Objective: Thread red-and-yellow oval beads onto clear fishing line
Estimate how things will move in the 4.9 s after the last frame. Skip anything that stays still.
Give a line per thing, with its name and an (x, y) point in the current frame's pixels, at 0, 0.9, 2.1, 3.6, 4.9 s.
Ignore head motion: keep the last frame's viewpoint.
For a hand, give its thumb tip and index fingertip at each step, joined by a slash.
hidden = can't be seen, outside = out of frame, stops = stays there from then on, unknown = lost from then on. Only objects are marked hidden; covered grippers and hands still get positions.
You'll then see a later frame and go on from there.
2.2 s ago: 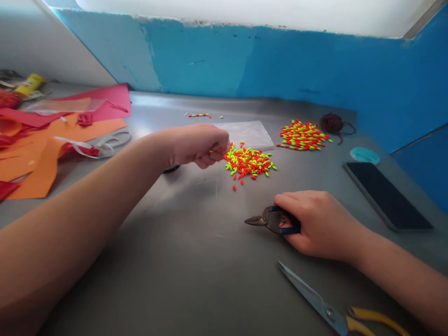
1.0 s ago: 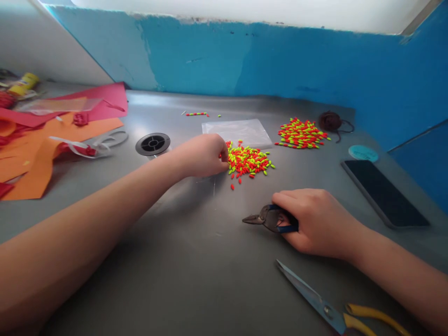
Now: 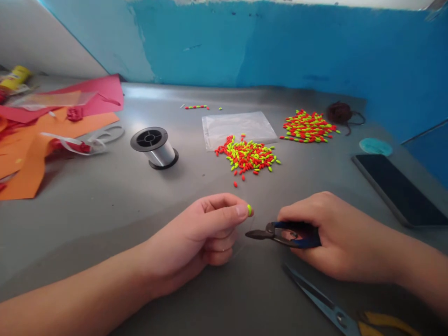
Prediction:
yellow oval bead: (249, 210) (253, 214) (254, 215) (256, 221) (252, 217)
piece of clear fishing line: (259, 221) (241, 251) (241, 252) hidden (247, 241)
left hand: (252, 206)/(239, 220) (255, 214)/(245, 221) (257, 215)/(246, 222) (260, 217)/(248, 228) (257, 215)/(244, 224)
right hand: (293, 240)/(309, 244) (297, 244)/(310, 246) (297, 245)/(313, 247) (300, 250)/(312, 250) unknown

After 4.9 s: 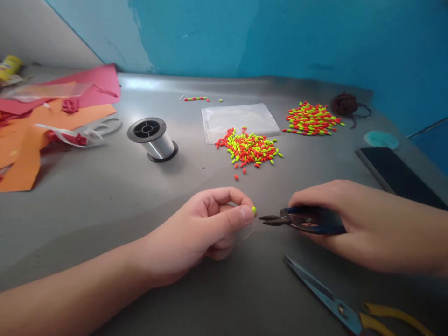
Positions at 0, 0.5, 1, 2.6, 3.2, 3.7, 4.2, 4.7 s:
blue-handled pliers: hidden hidden (299, 215) (289, 231) (307, 212) (290, 222) (283, 213) (285, 203)
yellow oval bead: (253, 210) (256, 215) (259, 220) (250, 246) (268, 218) (253, 226) (247, 205) (246, 201)
piece of clear fishing line: (248, 234) (253, 241) (258, 246) hidden hidden (261, 242) (244, 247) (224, 253)
left hand: (259, 208)/(245, 217) (265, 213)/(251, 223) (267, 216)/(252, 224) unknown

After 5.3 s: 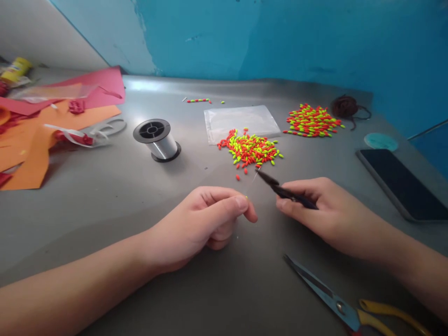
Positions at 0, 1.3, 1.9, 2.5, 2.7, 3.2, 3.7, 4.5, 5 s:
blue-handled pliers: (284, 192) (290, 175) (285, 190) (279, 217) (279, 217) (278, 217) (278, 218) (281, 199) (277, 210)
yellow oval bead: hidden hidden (247, 224) (229, 258) (229, 258) (228, 258) (226, 257) (237, 227) (232, 231)
piece of clear fishing line: (254, 178) (266, 162) (259, 182) (249, 194) (245, 198) (238, 208) hidden hidden hidden
small handful of red and yellow beads: hidden hidden (219, 202) (224, 201) (225, 202) (228, 202) hidden hidden hidden
left hand: (252, 197)/(251, 225) (249, 202)/(253, 223) (218, 218)/(237, 182) (229, 215)/(241, 184) (227, 220)/(243, 182) (236, 195)/(244, 183) (228, 175)/(237, 184) (242, 194)/(241, 207) (247, 196)/(234, 211)
right hand: (272, 203)/(287, 217) (270, 193)/(302, 209) (270, 203)/(296, 218) (278, 232)/(295, 238) (278, 231)/(295, 237) (278, 231)/(296, 236) (278, 232)/(295, 237) (271, 209)/(279, 223) (271, 219)/(287, 234)

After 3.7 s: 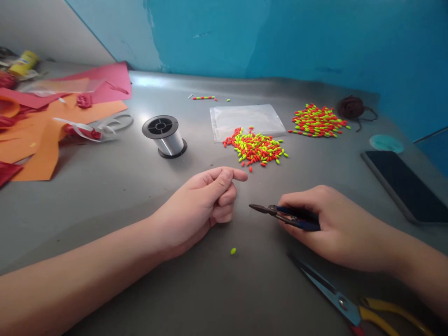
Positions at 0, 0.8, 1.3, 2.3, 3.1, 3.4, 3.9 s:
blue-handled pliers: (285, 215) (289, 196) (284, 207) (287, 224) (284, 231) stops
yellow oval bead: (233, 251) (244, 222) (239, 227) (237, 245) (234, 257) stops
left hand: (237, 171)/(246, 181) (253, 189)/(251, 202) (257, 192)/(244, 206) (242, 180)/(237, 187) (258, 189)/(231, 206) (261, 191)/(233, 205) (257, 189)/(233, 204)
right hand: (285, 229)/(302, 234) (278, 206)/(286, 220) (278, 216)/(293, 231) (285, 231)/(302, 241) (287, 247)/(299, 256) stops

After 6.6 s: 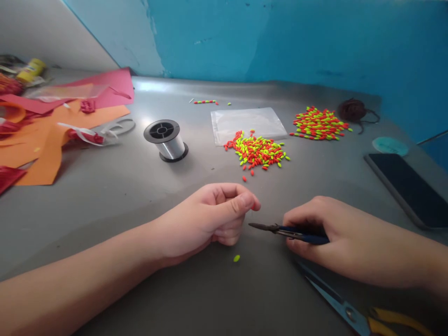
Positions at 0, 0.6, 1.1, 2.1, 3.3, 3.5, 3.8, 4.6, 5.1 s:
blue-handled pliers: (288, 232) (287, 229) (286, 228) (292, 215) (285, 214) (284, 214) (283, 208) stops
yellow oval bead: (237, 259) (237, 256) (237, 254) (232, 239) hidden hidden (231, 238) (236, 242) (245, 243)
piece of clear fishing line: hidden hidden hidden (245, 207) hidden hidden hidden (251, 188) (255, 184)
left hand: (260, 193)/(254, 212) (258, 193)/(252, 212) (257, 194)/(251, 213) (252, 187)/(247, 209) (260, 195)/(252, 221) (265, 199)/(241, 221) (259, 194)/(241, 215) (259, 192)/(252, 213) (257, 196)/(247, 213)
right hand: (288, 251)/(299, 257) (284, 247)/(300, 254) (283, 246)/(302, 254) (284, 223)/(282, 218) unknown

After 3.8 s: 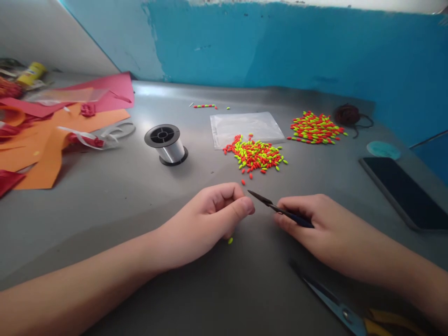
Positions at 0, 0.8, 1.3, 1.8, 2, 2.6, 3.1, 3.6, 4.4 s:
blue-handled pliers: (281, 211) (276, 215) (278, 212) (279, 201) (279, 200) (282, 197) (285, 193) (283, 199) (280, 213)
yellow oval bead: (230, 241) (235, 245) (244, 246) (248, 231) (249, 228) (248, 224) (248, 216) (248, 222) (246, 238)
red oval bead: hidden hidden hidden hidden hidden hidden (254, 208) (252, 214) (249, 232)
piece of clear fishing line: hidden (250, 192) (254, 188) (257, 188) (256, 190) (261, 185) (264, 182) (263, 187) (257, 197)
left hand: (258, 198)/(240, 219) (258, 196)/(251, 217) (256, 200)/(247, 217) (256, 201)/(247, 217) (257, 202)/(248, 221) (261, 205)/(255, 221) (256, 197)/(256, 212) (229, 218)/(237, 190) (233, 225)/(242, 203)
right hand: (270, 222)/(284, 239) (267, 227)/(274, 244) (268, 222)/(281, 244) (267, 215)/(291, 233) (268, 207)/(295, 232) (266, 212)/(297, 229) (269, 211)/(298, 226) (270, 223)/(298, 230) (267, 232)/(278, 246)

